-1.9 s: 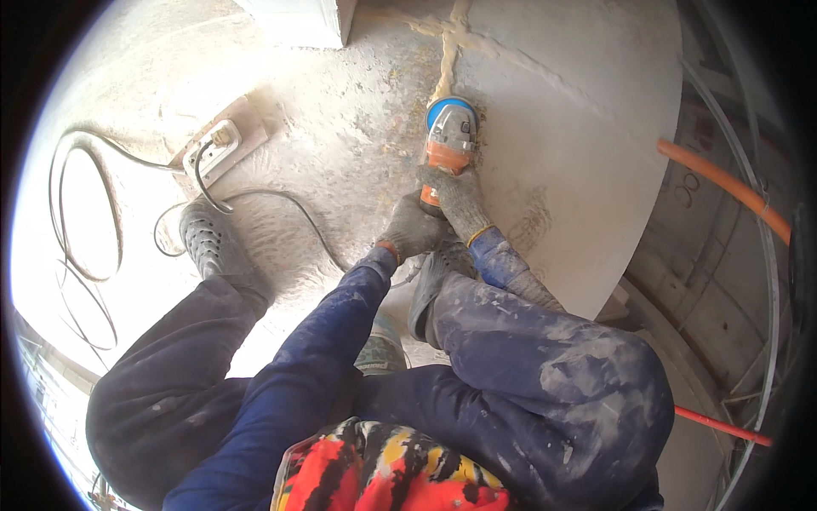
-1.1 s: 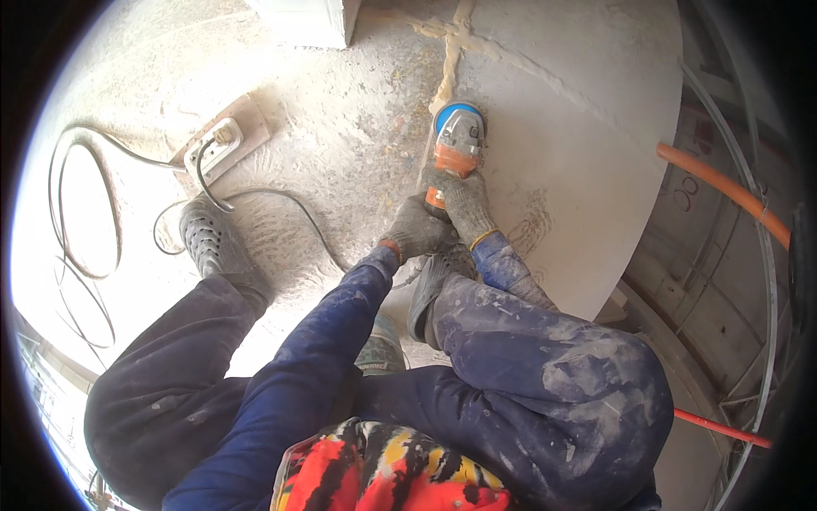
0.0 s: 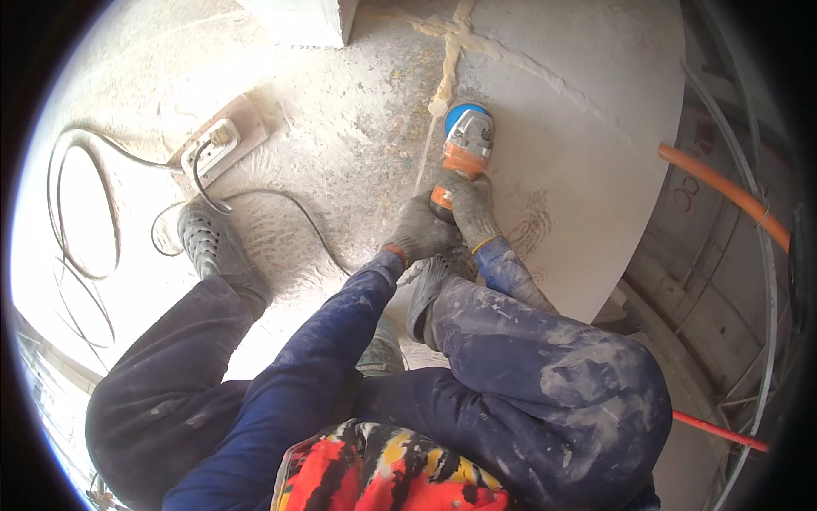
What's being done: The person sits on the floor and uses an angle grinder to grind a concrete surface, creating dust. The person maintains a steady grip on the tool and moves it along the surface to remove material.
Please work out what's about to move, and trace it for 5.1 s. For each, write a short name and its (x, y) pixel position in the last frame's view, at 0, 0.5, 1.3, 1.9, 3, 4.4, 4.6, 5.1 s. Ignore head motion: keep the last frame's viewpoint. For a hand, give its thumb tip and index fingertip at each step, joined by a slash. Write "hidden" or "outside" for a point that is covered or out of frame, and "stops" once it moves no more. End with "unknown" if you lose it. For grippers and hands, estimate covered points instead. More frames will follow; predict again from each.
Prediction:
orange angle grinder with blue disc: (463, 157) (459, 155) (449, 148) (450, 151) (454, 147) stops
right hand: (439, 173)/(445, 174) (433, 173)/(442, 171) (422, 171)/(431, 175) (425, 169)/(433, 176) unknown

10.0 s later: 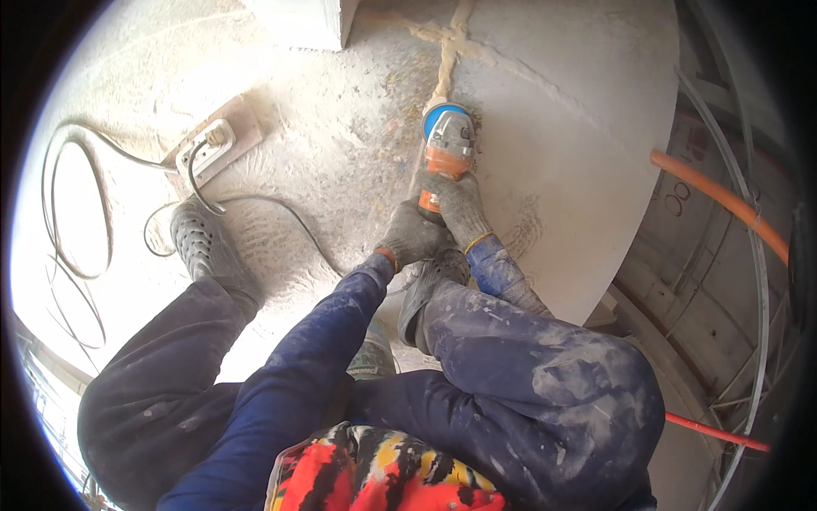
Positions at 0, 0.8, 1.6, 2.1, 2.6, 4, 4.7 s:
orange angle grinder with blue disc: (446, 158) (443, 157) (457, 166) (447, 167) (441, 160) (703, 182) (631, 88)
left hand: (457, 231)/(449, 211) (452, 229)/(446, 213) (454, 232)/(448, 218) (450, 235)/(444, 218) (451, 228)/(442, 212) (605, 247)/(595, 220) (508, 133)/(520, 93)
right hand: (420, 175)/(430, 181) (417, 174)/(428, 179) (433, 178)/(439, 180) (427, 182)/(433, 186) (420, 175)/(429, 177) (663, 249)/(606, 173) (619, 63)/(575, 40)

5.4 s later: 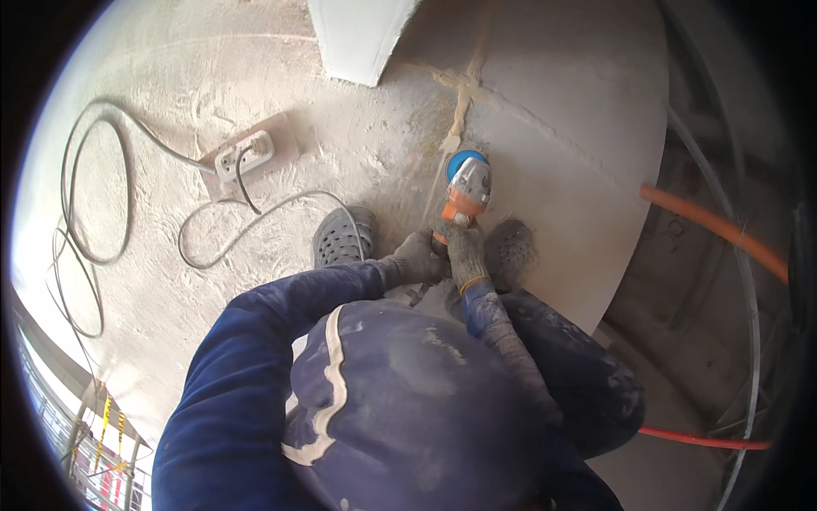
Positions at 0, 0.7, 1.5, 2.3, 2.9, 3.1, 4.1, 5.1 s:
orange angle grinder with blue disc: (463, 203) (453, 190) (452, 189) (451, 189) (446, 186) (456, 192) (449, 188) (461, 201)
left hand: (453, 272)/(448, 254) (446, 258)/(443, 230) (448, 257)/(446, 225) (446, 257)/(445, 234) stops
right hand: (436, 221)/(447, 215) (433, 203)/(437, 209) (427, 199)/(435, 201) (425, 200)/(433, 206) (422, 200)/(433, 203) (433, 202)/(441, 207) (423, 202)/(434, 201) (442, 210)/(448, 209)

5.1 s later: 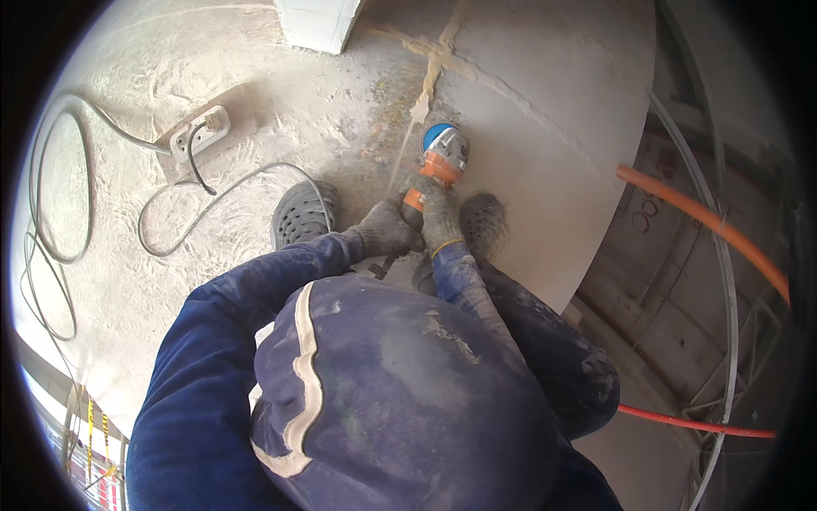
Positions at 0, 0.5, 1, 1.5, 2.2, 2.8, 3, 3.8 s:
orange angle grinder with blue disc: (438, 167) (427, 157) (423, 155) (421, 155) (429, 159) (425, 165) (434, 170) (415, 149)
left hand: (420, 245)/(420, 209) (418, 236)/(416, 201) (416, 233)/(414, 200) (414, 237)/(411, 213) (418, 237)/(416, 204) (415, 246)/(414, 213) (416, 251)/(417, 218) (410, 231)/(406, 211)
right hand: (416, 177)/(423, 176) (399, 169)/(412, 167) (398, 166)/(405, 171) (399, 165)/(406, 169) (407, 170)/(414, 169) (402, 176)/(408, 180) (413, 179)/(417, 180) (388, 161)/(396, 168)

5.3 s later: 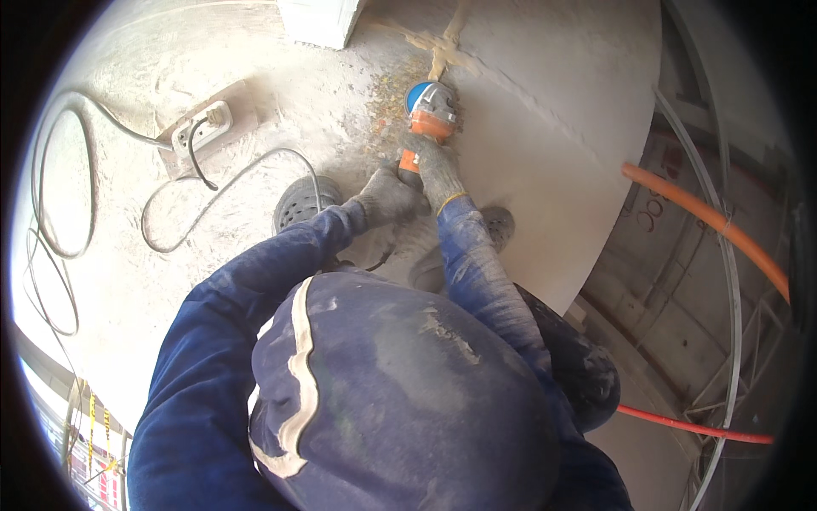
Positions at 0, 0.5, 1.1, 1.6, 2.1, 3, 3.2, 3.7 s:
orange angle grinder with blue disc: (428, 126) (413, 142) (434, 154) (423, 144) (443, 161) (432, 152) stops
left hand: (423, 203)/(418, 189) (409, 224)/(404, 210) (423, 233)/(419, 198) (417, 226)/(412, 203) (423, 240)/(423, 206) (420, 230)/(421, 198) stops
right hand: (403, 136)/(414, 143) (387, 162)/(392, 165) (412, 163)/(419, 165) (398, 160)/(406, 165) (420, 168)/(425, 168) (408, 162)/(414, 164) stops

